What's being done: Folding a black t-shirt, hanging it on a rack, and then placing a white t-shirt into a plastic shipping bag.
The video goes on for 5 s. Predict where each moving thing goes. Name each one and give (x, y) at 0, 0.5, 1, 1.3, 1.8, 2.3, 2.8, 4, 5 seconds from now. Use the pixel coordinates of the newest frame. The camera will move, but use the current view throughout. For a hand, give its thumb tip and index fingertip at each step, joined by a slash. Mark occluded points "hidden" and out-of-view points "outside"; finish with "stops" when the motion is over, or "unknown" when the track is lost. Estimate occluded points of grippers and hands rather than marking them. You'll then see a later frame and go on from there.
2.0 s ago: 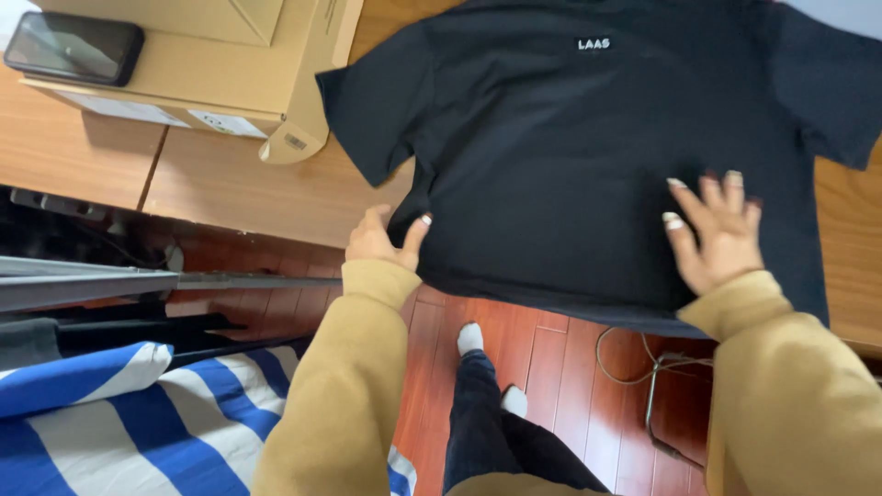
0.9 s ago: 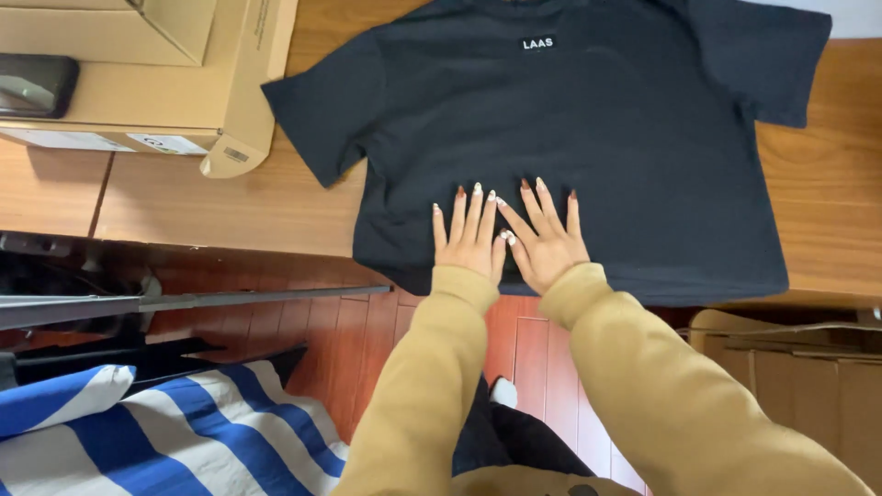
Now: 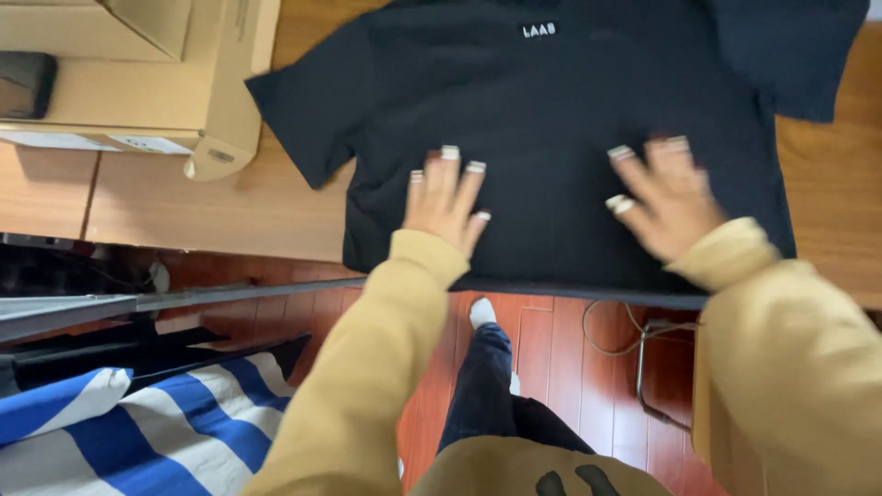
black LAAS t-shirt: (558, 138) (558, 138) (558, 138) (558, 138) (558, 138) (558, 138) (543, 126) (548, 120) (544, 163)
left hand: (485, 218)/(476, 168) (422, 140)/(408, 101) (509, 132)/(507, 81) (499, 62)/(497, 16) outside outside outside outside outside
right hand: (618, 209)/(620, 156) (656, 128)/(663, 79) (585, 125)/(577, 83) (590, 69)/(588, 27) outside outside outside outside outside

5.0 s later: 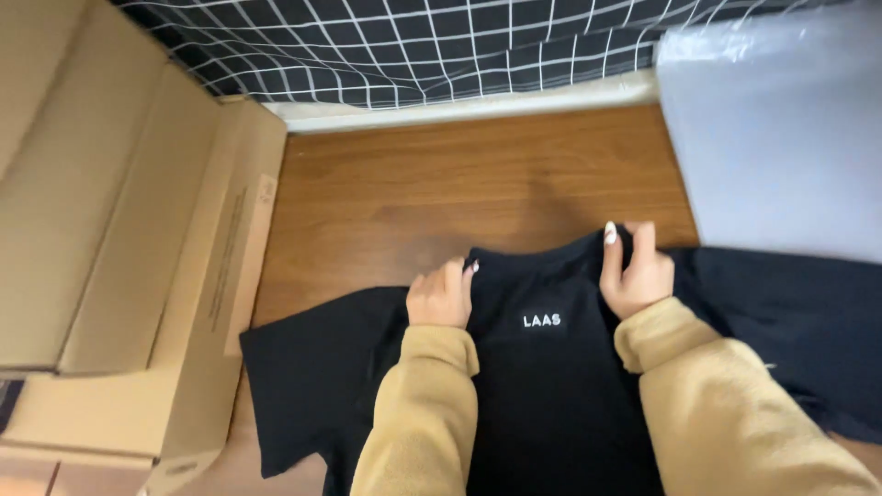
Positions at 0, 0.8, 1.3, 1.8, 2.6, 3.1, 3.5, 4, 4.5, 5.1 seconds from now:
black LAAS t-shirt: (554, 393) (626, 477) outside outside outside hidden outside outside outside outside
left hand: (475, 268)/(459, 261) outside unknown
right hand: (611, 234)/(622, 225) (725, 394)/(774, 389) unknown

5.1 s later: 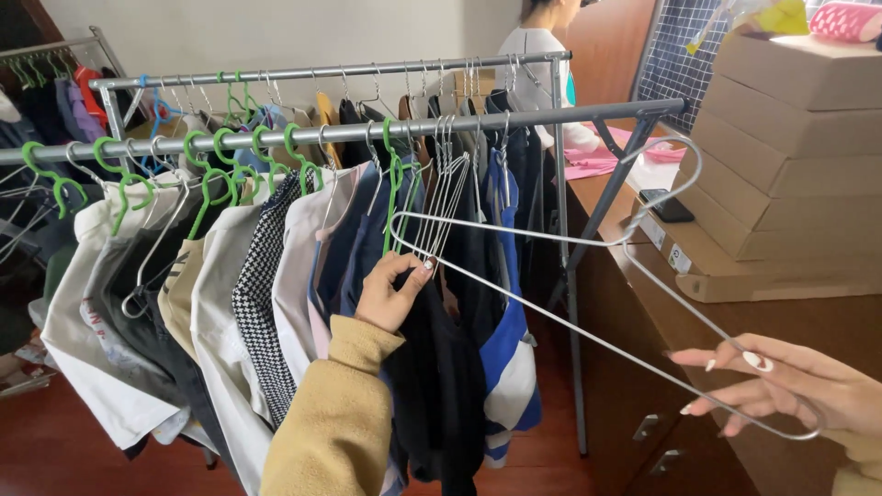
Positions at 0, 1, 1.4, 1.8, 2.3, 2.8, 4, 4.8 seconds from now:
black LAAS t-shirt: (434, 386) (461, 470) (459, 474) (401, 405) (451, 419) (458, 415) (506, 440) (530, 423)
silver wire hanger: (613, 289) (612, 375) (590, 380) (508, 368) (529, 356) (565, 324) (458, 342) (543, 318)
left hand: (427, 268)/(428, 278) (476, 367)/(476, 370) (479, 370)/(479, 379) (530, 348)/(508, 346) (453, 330)/(445, 285) (458, 296)/(445, 292) (369, 337)/(368, 338) (405, 335)/(397, 333)
right hand: (756, 365)/(705, 371) (753, 400)/(717, 419) (719, 401)/(694, 418) (609, 406)/(591, 421) (657, 401)/(630, 422) (549, 424)/(528, 390) (704, 337)/(677, 288) (650, 335)/(640, 331)

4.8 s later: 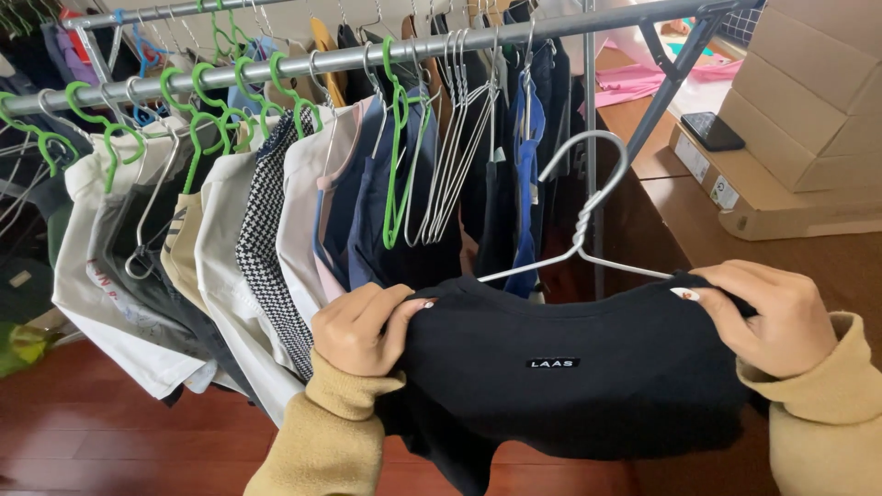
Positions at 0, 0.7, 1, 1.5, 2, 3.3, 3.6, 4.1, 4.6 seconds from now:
black LAAS t-shirt: (558, 386) (583, 398) (661, 424) outside (787, 429) (571, 251) (565, 259) (566, 255) (553, 253)
silver wire hanger: (576, 273) (598, 293) (684, 319) outside (785, 269) (562, 93) (561, 113) stops
left hand: (418, 294)/(408, 292) (475, 295)/(463, 299) (561, 290)/(544, 296) (753, 301)/(738, 296) (626, 218)/(624, 201) (542, 274)/(524, 267) (557, 288)/(542, 284) (548, 349)/(534, 329) (472, 313)/(473, 308)
right hand: (699, 287)/(686, 282) (713, 329)/(711, 325) (863, 417)/(809, 422) outside outside/(833, 387) (568, 172)/(570, 141) (543, 206)/(550, 166) (580, 304)/(574, 261) (577, 349)/(566, 300)

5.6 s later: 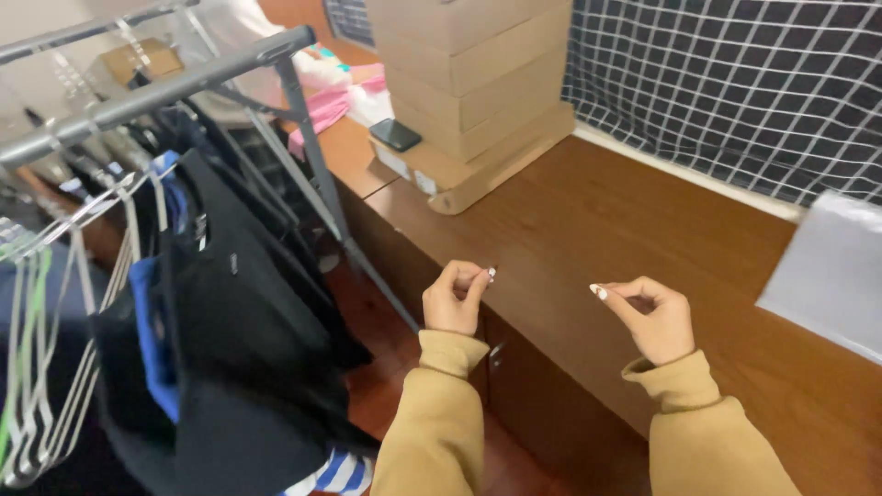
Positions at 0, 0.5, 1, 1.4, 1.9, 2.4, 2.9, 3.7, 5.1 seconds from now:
left hand: (489, 273)/(484, 276) (606, 235)/(610, 258) (633, 181)/(628, 203) (706, 180)/(693, 200) (860, 318)/(822, 329) outside outside outside outside
right hand: (596, 293)/(601, 293) (815, 302)/(788, 330) outside/(874, 340) outside/(870, 365) outside outside outside outside outside

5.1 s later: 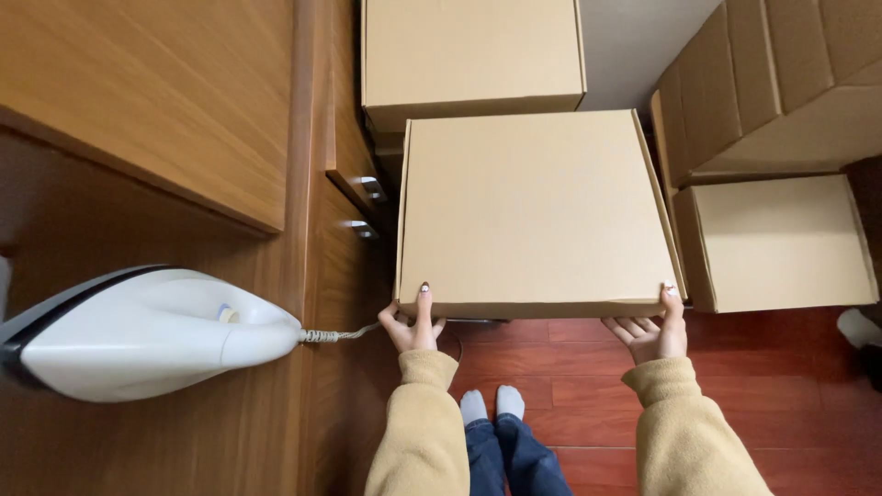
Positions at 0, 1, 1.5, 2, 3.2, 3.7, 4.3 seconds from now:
flat brown cardboard box: (532, 214) (699, 137) (666, 255) outside outside outside outside
left hand: (429, 286)/(399, 298) outside/(333, 447) outside unknown
right hand: (669, 285)/(656, 300) outside outside outside outside outside outside

